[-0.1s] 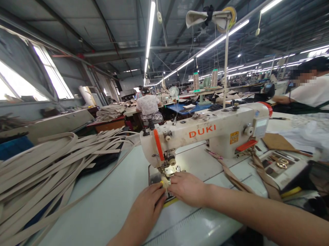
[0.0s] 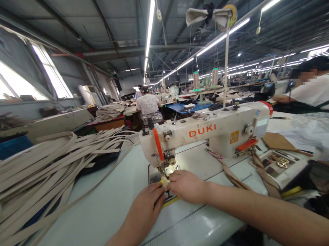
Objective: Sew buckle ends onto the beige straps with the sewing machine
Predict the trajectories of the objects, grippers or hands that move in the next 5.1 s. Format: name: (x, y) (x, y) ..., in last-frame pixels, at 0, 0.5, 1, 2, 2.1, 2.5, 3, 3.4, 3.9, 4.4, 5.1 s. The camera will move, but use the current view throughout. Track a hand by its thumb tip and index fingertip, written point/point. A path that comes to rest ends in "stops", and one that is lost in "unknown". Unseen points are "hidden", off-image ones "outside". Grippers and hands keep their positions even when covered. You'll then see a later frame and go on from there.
beige fabric strap: (167, 182) (165, 177) (165, 177) (165, 176) (165, 176) (166, 176) (166, 177) (166, 177) (161, 174) (160, 176) (162, 178)
left hand: (163, 195)/(166, 191) (162, 187)/(165, 182) (162, 185)/(165, 180) (162, 182)/(165, 179) (162, 182)/(165, 179) (162, 183)/(164, 178) (162, 183)/(165, 178) (162, 182)/(165, 178) (158, 168)/(163, 169) (159, 182)/(161, 181) (160, 180)/(164, 181)
right hand: (170, 191)/(173, 190) (168, 186)/(170, 185) (168, 184)/(170, 185) (169, 184)/(171, 186) (169, 184)/(171, 186) (169, 183)/(170, 186) (170, 181)/(170, 184) (170, 181)/(171, 184) (170, 181)/(171, 185) (169, 181)/(170, 184) (168, 183)/(167, 183)

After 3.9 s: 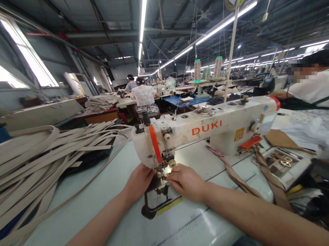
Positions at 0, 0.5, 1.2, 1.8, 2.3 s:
left hand: (154, 169)/(160, 169) (155, 184)/(157, 183) (157, 183)/(161, 182) (157, 181)/(161, 180) (156, 179)/(160, 178)

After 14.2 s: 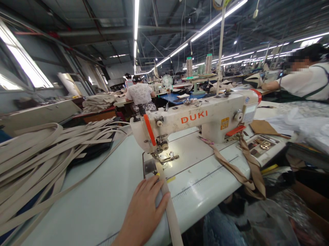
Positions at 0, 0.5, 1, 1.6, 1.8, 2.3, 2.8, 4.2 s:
beige fabric strap: (169, 204) (167, 200) (165, 190) (162, 175) (161, 172) (159, 166) stops
left hand: (166, 193)/(164, 181) (166, 192)/(164, 179) (163, 185)/(162, 175) (160, 180)/(160, 172) (159, 178)/(160, 172) (157, 178)/(159, 172) (156, 174)/(159, 167) (156, 167)/(159, 164)

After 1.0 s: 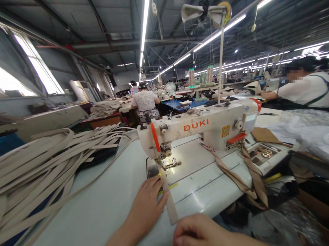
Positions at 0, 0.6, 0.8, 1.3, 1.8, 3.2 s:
beige fabric strap: (168, 195) (165, 181) (164, 177) (162, 172) stops
left hand: (165, 191)/(165, 181) (163, 186)/(163, 178) (162, 184)/(163, 177) (161, 183)/(162, 177) (160, 179)/(162, 173) (159, 173)/(162, 169)
right hand: (176, 236)/(174, 243) (171, 196)/(172, 195) (170, 189)/(169, 189) (167, 180)/(167, 180) (165, 177)/(164, 176) (166, 174)/(167, 177)

